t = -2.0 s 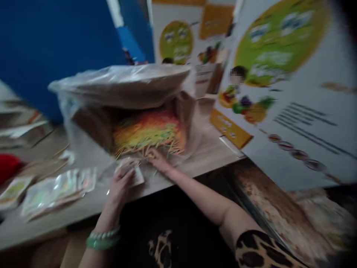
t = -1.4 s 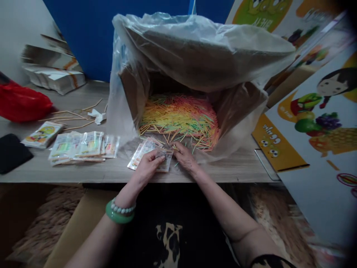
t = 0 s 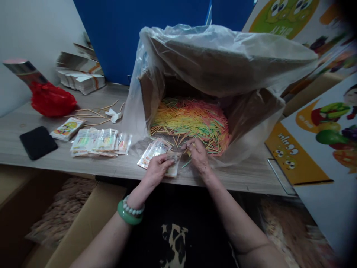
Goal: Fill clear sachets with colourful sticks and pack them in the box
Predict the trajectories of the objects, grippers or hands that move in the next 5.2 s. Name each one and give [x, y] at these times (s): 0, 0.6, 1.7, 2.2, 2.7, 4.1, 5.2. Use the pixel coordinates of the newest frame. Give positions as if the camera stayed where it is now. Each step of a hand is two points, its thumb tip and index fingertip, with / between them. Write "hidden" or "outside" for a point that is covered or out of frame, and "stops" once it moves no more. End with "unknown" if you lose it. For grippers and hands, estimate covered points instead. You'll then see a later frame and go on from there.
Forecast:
clear printed sachet: [172, 164] [173, 165] [171, 156] [122, 153] hidden hidden hidden
small bunch of colourful sticks: [188, 148] [179, 149] [171, 159] [122, 156] hidden hidden hidden
left hand: [177, 160]/[173, 165] [179, 164]/[171, 167] [171, 154]/[173, 156] [127, 143]/[130, 145] [142, 148]/[141, 150] [157, 151]/[155, 146] [162, 153]/[162, 153]
right hand: [188, 143]/[187, 145] [184, 138]/[183, 140] [174, 156]/[177, 161] [155, 160]/[155, 164] [161, 153]/[163, 146] unknown

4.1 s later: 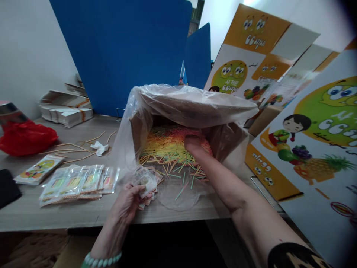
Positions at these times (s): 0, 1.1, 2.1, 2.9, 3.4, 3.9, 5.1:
clear printed sachet: [145, 182] [149, 189] [151, 194] [149, 183] stops
small bunch of colourful sticks: hidden hidden hidden [178, 178] [186, 184] [182, 182] [186, 186]
left hand: [149, 186]/[146, 180] [154, 188]/[154, 186] [153, 195]/[153, 191] [171, 212]/[178, 217] [183, 187]/[189, 188] [175, 185]/[182, 181] [177, 190]/[185, 191]

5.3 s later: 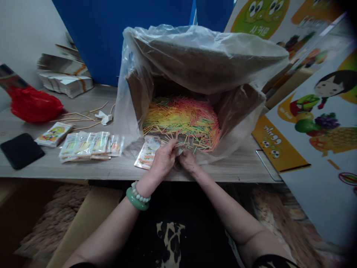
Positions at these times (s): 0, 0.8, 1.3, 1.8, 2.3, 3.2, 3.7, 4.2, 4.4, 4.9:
clear printed sachet: [150, 150] [167, 158] [168, 163] [166, 163] [169, 161] [166, 152] [152, 160] [91, 150] [69, 146] [69, 146]
clear printed sachet: hidden hidden hidden hidden hidden hidden hidden [151, 144] [153, 141] [157, 149]
small bunch of colourful sticks: [181, 149] [179, 152] [184, 145] [175, 148] [177, 144] [166, 154] [152, 163] hidden hidden hidden
left hand: [175, 150]/[181, 146] [171, 156]/[170, 157] [172, 160]/[164, 166] [169, 157]/[164, 165] [173, 159]/[161, 166] [166, 148]/[169, 147] [154, 150]/[154, 153] unknown
right hand: [175, 153]/[173, 156] [177, 153]/[176, 156] [186, 135]/[187, 137] [179, 136]/[179, 140] [182, 132]/[181, 136] [170, 151]/[167, 149] [158, 158]/[158, 160] [154, 145]/[160, 140] [160, 144]/[161, 138] [166, 149]/[159, 151]

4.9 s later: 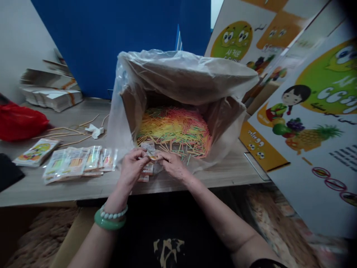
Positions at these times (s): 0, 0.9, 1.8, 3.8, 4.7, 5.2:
clear printed sachet: [153, 160] [173, 176] [176, 176] [179, 177] [179, 175] [180, 169]
small bunch of colourful sticks: hidden hidden hidden [175, 157] [181, 144] [174, 149]
left hand: [150, 156]/[147, 159] [163, 178]/[163, 182] [169, 176]/[169, 181] [168, 178]/[166, 180] [169, 178]/[166, 181] [169, 169]/[170, 173]
right hand: [162, 159]/[154, 161] [202, 157]/[198, 158] [179, 150]/[175, 149] [178, 158]/[178, 158] [179, 145]/[184, 146] [169, 154]/[174, 154]

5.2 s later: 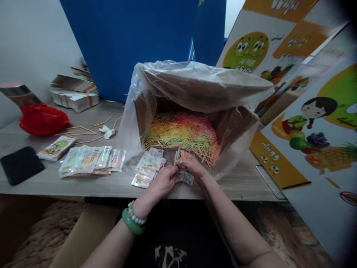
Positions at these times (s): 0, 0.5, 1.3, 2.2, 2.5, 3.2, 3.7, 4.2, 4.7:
clear printed sachet: [185, 176] [181, 171] [180, 179] [173, 172] [167, 168] [172, 166] [164, 166] [168, 168] [169, 173]
small bunch of colourful sticks: [180, 156] [180, 154] [182, 157] [185, 161] [186, 158] [178, 160] [190, 161] [188, 156] [172, 165]
left hand: [174, 175]/[175, 179] [171, 170]/[171, 173] [169, 181]/[170, 187] [172, 173]/[164, 173] [173, 169]/[168, 160] [174, 166]/[173, 170] [169, 168]/[162, 175] [171, 172]/[162, 180] [174, 176]/[166, 182]
right hand: [175, 160]/[180, 161] [176, 157]/[179, 160] [183, 154]/[181, 158] [182, 159]/[181, 162] [183, 157]/[180, 157] [176, 164]/[172, 163] [182, 158]/[182, 163] [192, 140]/[189, 145] [177, 152]/[172, 159]

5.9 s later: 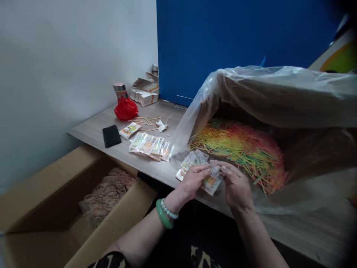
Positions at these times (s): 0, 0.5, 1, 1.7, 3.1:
clear printed sachet: [213, 179] [205, 171] [197, 169] [157, 146] hidden
clear printed sachet: hidden hidden hidden [198, 162] [212, 161]
small bunch of colourful sticks: [212, 181] [205, 173] [197, 170] [156, 148] hidden
left hand: [215, 169]/[218, 172] [206, 165]/[205, 168] [202, 167]/[202, 170] [161, 137]/[161, 135] [221, 160]/[215, 156]
right hand: [220, 166]/[214, 162] [210, 171]/[204, 167] [203, 170]/[197, 172] [204, 166]/[205, 165] [257, 156]/[252, 153]

